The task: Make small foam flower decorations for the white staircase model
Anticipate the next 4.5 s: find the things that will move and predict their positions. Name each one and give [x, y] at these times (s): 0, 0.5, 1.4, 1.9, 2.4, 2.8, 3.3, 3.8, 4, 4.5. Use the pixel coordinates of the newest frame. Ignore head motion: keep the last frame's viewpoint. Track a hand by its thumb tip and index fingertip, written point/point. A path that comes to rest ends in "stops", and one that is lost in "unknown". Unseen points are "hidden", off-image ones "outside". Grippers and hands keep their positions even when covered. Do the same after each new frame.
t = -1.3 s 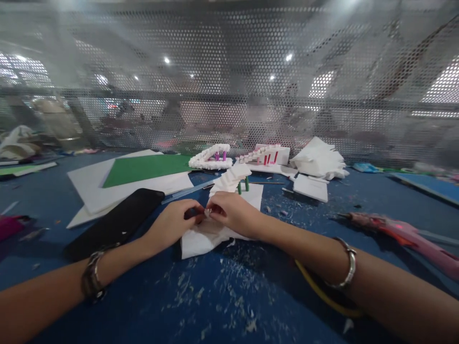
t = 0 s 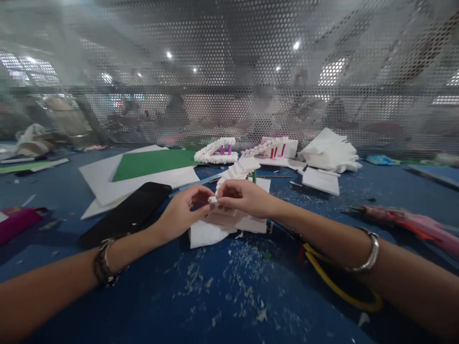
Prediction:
small white foam flower: [213, 201] [213, 202] [254, 206] [308, 201] [302, 205] [303, 209] [299, 211] [304, 208] [304, 205] [305, 211]
scissors with yellow and red handles: [311, 251] [311, 251] [339, 233] [359, 255] [342, 252] [346, 258] [346, 257] [359, 243] [359, 250] [345, 258]
left hand: [215, 206]/[213, 198] [214, 204]/[213, 199] [258, 214]/[252, 204] [314, 208]/[301, 199] [304, 212]/[298, 206] [306, 218]/[303, 213] [298, 214]/[298, 213] [298, 212]/[300, 212] [302, 210]/[300, 206] [309, 217]/[307, 214]
right hand: [216, 204]/[220, 203] [228, 197]/[223, 194] [334, 237]/[333, 244] [337, 262]/[340, 260] [314, 268]/[336, 260] [320, 268]/[341, 269] [323, 261]/[354, 276] [341, 253]/[364, 276] [339, 265]/[349, 269] [316, 273]/[340, 270]

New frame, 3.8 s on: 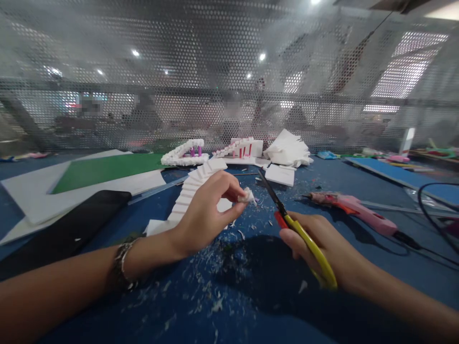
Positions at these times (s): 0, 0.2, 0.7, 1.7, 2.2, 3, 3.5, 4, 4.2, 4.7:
small white foam flower: [247, 196] [246, 194] [247, 198] [246, 195] [250, 197] [255, 204] [260, 210] [271, 273] [276, 298] [246, 270]
scissors with yellow and red handles: [288, 220] [288, 226] [282, 235] [292, 224] [285, 236] [307, 219] [298, 219] [284, 219] [282, 222] [278, 228]
left hand: [243, 201]/[244, 200] [246, 198]/[244, 195] [251, 203]/[248, 201] [249, 194]/[247, 194] [249, 198]/[253, 198] [255, 206]/[257, 202] [257, 212]/[260, 207] outside/[308, 292] [284, 321]/[293, 296] [249, 277]/[259, 271]
right hand: [274, 230]/[295, 247] [271, 241]/[285, 244] [258, 252]/[281, 246] [274, 238]/[284, 239] [264, 250]/[281, 230] [292, 224]/[300, 234] [279, 229]/[294, 234] [275, 224]/[287, 233] [273, 226]/[287, 235] [272, 234]/[284, 241]

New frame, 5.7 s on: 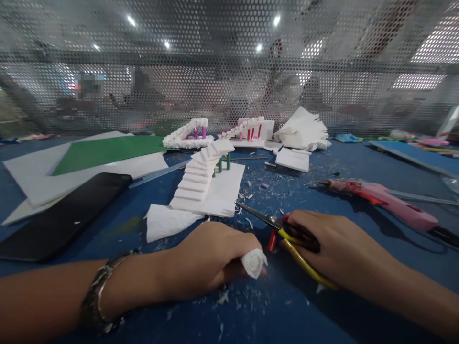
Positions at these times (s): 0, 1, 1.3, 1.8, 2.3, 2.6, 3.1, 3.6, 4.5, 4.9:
small white foam flower: [253, 263] [254, 255] [252, 246] [254, 257] [254, 253] [252, 252] [249, 236] [237, 212] [235, 211] [243, 225]
scissors with yellow and red handles: [285, 234] [287, 236] [284, 250] [284, 250] [284, 250] [284, 250] [284, 250] [282, 235] [293, 254] [292, 257]
left hand: [259, 268]/[255, 271] [257, 259]/[244, 267] [252, 257]/[247, 264] [250, 260]/[247, 273] [255, 256]/[240, 279] [259, 259]/[243, 270] [255, 244]/[253, 258] [249, 219]/[244, 251] [257, 221]/[255, 249] [264, 236]/[248, 282]
right hand: [290, 240]/[290, 238] [287, 250]/[280, 219] [246, 261]/[243, 249] [258, 276]/[244, 252] [260, 250]/[249, 249] [260, 246]/[263, 255] [264, 235]/[261, 246] [302, 244]/[298, 240] [278, 262]/[281, 245] [276, 270]/[279, 257]

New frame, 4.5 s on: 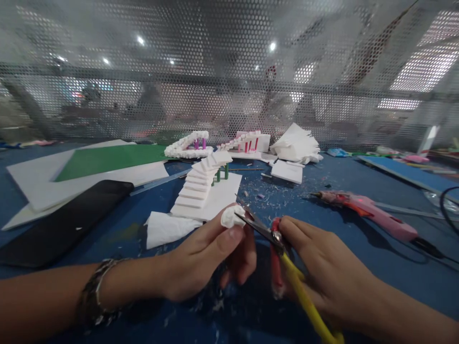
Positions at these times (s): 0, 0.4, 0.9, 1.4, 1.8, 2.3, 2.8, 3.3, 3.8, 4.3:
small white foam flower: [232, 217] [239, 229] [238, 226] [248, 251] [267, 268] [264, 235] [259, 242] [255, 243] [257, 245] [262, 254]
scissors with yellow and red handles: [284, 258] [283, 262] [283, 256] [276, 226] [276, 237] stops
left hand: [251, 225]/[249, 251] [257, 238]/[243, 281] [254, 231]/[237, 271] [253, 254]/[261, 249] [255, 260]/[237, 265] [256, 257]/[251, 234] [254, 252]/[248, 240] [245, 244]/[247, 241] [248, 247]/[255, 243] [250, 257]/[255, 252]
right hand: [271, 266]/[274, 251] [269, 273]/[272, 263] [267, 263]/[284, 279] [289, 234]/[283, 226] [262, 275]/[244, 269] [260, 241]/[253, 233] [261, 247]/[253, 240] [264, 250]/[245, 242] [261, 255]/[248, 248] [266, 261]/[261, 264]

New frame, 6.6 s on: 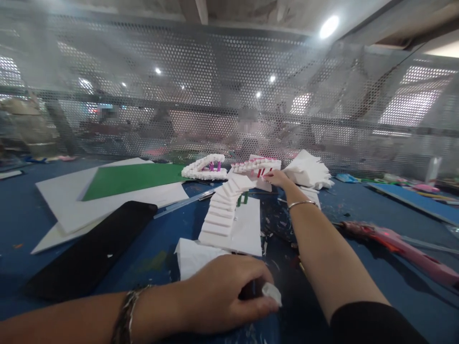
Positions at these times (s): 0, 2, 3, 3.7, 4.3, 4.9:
small white foam flower: [272, 293] [270, 291] [269, 268] [271, 276] [273, 276] [276, 295]
left hand: [278, 308]/[271, 300] [275, 307]/[279, 289] [269, 279]/[274, 276] [271, 279]/[266, 299] [271, 282]/[265, 300] [279, 315]/[277, 311]
right hand: [260, 178]/[261, 174] [259, 175]/[259, 172] [272, 278]/[265, 276] [277, 288]/[263, 279] [273, 291]/[268, 279] [287, 313]/[263, 297]

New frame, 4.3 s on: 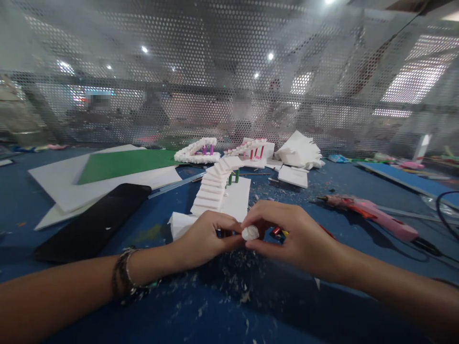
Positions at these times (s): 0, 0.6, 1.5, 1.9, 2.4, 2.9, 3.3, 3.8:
small white foam flower: [250, 233] [252, 248] [247, 239] [245, 243] [242, 241] [195, 204] [194, 201] [192, 205]
left hand: [249, 238]/[243, 253] [254, 262]/[254, 261] [248, 245]/[242, 267] [247, 247]/[236, 273] [243, 245]/[235, 265] [178, 189]/[184, 190] [188, 207]/[192, 202] [185, 207]/[186, 206]
right hand: [248, 243]/[245, 235] [258, 258]/[238, 246] [252, 247]/[236, 242] [249, 245]/[235, 242] [248, 243]/[231, 239] [196, 207]/[189, 204] [192, 206]/[190, 206] [198, 207]/[192, 206]

